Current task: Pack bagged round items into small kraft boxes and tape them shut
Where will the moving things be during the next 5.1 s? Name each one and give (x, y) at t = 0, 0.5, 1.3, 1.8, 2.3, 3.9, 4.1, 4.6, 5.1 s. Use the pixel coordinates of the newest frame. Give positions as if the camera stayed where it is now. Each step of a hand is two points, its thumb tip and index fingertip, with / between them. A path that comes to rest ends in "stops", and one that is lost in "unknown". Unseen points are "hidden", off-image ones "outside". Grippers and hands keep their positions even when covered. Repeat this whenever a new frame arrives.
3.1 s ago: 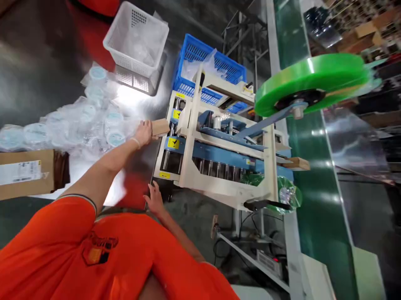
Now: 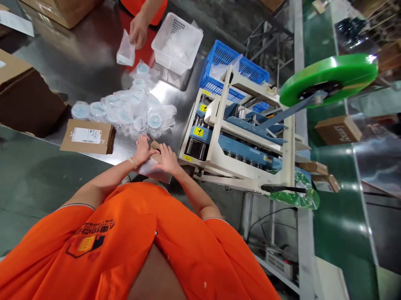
small kraft box: (155, 148) (138, 143) (152, 145) (154, 148) (160, 147) (191, 116) (202, 115) hidden hidden
small kraft box: (86, 136) (86, 136) (86, 136) (86, 136) (86, 136) (86, 136) (86, 136) (85, 138) (107, 138)
left hand: (160, 145)/(150, 140) (138, 153)/(129, 139) (158, 152)/(151, 135) (157, 154)/(158, 149) (157, 155)/(158, 149) (182, 127)/(180, 112) (196, 125)/(198, 108) (112, 129)/(103, 123) (95, 140)/(81, 134)
right hand: (153, 164)/(160, 144) (146, 142)/(146, 142) (159, 152)/(154, 149) (161, 144)/(159, 145) (164, 147)/(164, 147) (171, 172)/(172, 162) (174, 176)/(173, 169) (148, 151)/(144, 150) (127, 137)/(127, 135)

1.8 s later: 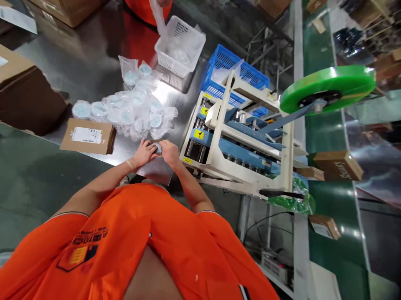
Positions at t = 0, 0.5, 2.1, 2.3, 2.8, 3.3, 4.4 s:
small kraft box: (155, 149) (160, 148) (190, 119) (201, 118) hidden hidden (313, 170)
small kraft box: (86, 136) (86, 136) (86, 136) (86, 136) (85, 138) (107, 138) (155, 170)
left hand: (157, 155)/(158, 150) (157, 157)/(158, 151) (183, 128)/(181, 114) (197, 127)/(199, 110) (112, 129)/(104, 123) (95, 140)/(81, 134) (149, 164)/(151, 156)
right hand: (161, 145)/(160, 146) (164, 149)/(165, 149) (170, 173)/(172, 163) (173, 178)/(173, 170) (148, 152)/(144, 150) (127, 137)/(127, 136) (161, 162)/(163, 161)

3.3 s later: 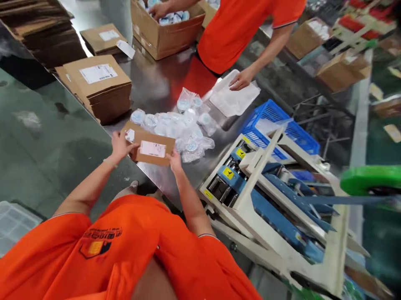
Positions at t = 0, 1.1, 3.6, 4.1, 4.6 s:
small kraft box: (148, 145) (174, 191) (179, 166) stops
bagged round item: hidden hidden (199, 136) (205, 141) (181, 167)
left hand: (141, 144)/(133, 134) (173, 183)/(177, 176) (177, 177)/(182, 161) (179, 177)/(183, 160) (186, 175)/(185, 163)
right hand: (165, 151)/(165, 150) (183, 186)/(184, 185) (204, 140)/(202, 138) (206, 143)/(205, 139) (179, 166)/(180, 168)

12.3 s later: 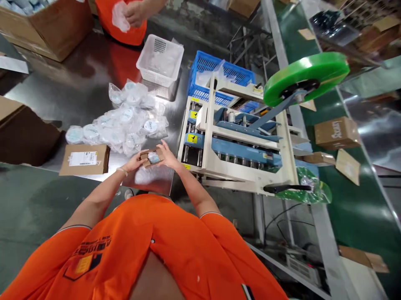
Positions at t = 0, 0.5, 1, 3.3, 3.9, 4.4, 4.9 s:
small kraft box: (151, 157) (152, 159) (175, 130) (316, 162) stops
small kraft box: (83, 159) (83, 159) (83, 159) (139, 161) (152, 156) (147, 155) (139, 154)
left hand: (148, 159)/(149, 153) (148, 160)/(147, 149) (176, 136)/(168, 124) (143, 153)/(137, 159) (145, 160)/(141, 154) (149, 156)/(142, 148) (142, 165)/(131, 150)
right hand: (155, 166)/(154, 148) (158, 159)/(153, 153) (167, 182)/(166, 172) (149, 169)/(144, 163) (149, 157)/(149, 163) (147, 166)/(150, 149) (150, 146)/(150, 150)

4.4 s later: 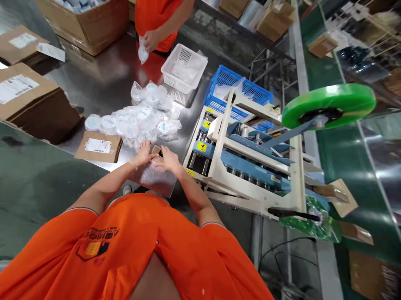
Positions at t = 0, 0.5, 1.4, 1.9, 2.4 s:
small kraft box: (156, 152) (150, 148) (158, 156) (163, 158) (157, 158)
bagged round item: (165, 127) (165, 127) (159, 155) (164, 158) (157, 159)
left hand: (157, 154)/(152, 145) (149, 161)/(142, 145) (160, 164)/(156, 146) (159, 165)/(160, 159) (150, 159)/(151, 150)
right hand: (154, 163)/(159, 148) (160, 145)/(159, 148) (163, 162)/(159, 160) (170, 156)/(169, 157) (163, 166)/(161, 167)

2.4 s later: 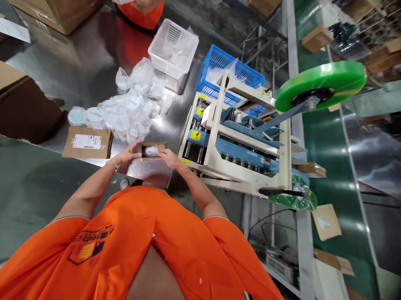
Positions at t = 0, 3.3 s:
small kraft box: (152, 151) (310, 175)
small kraft box: (87, 142) (149, 155)
left hand: (144, 152)/(145, 142) (157, 143)/(156, 146)
right hand: (159, 158)/(157, 159) (145, 169)/(141, 165)

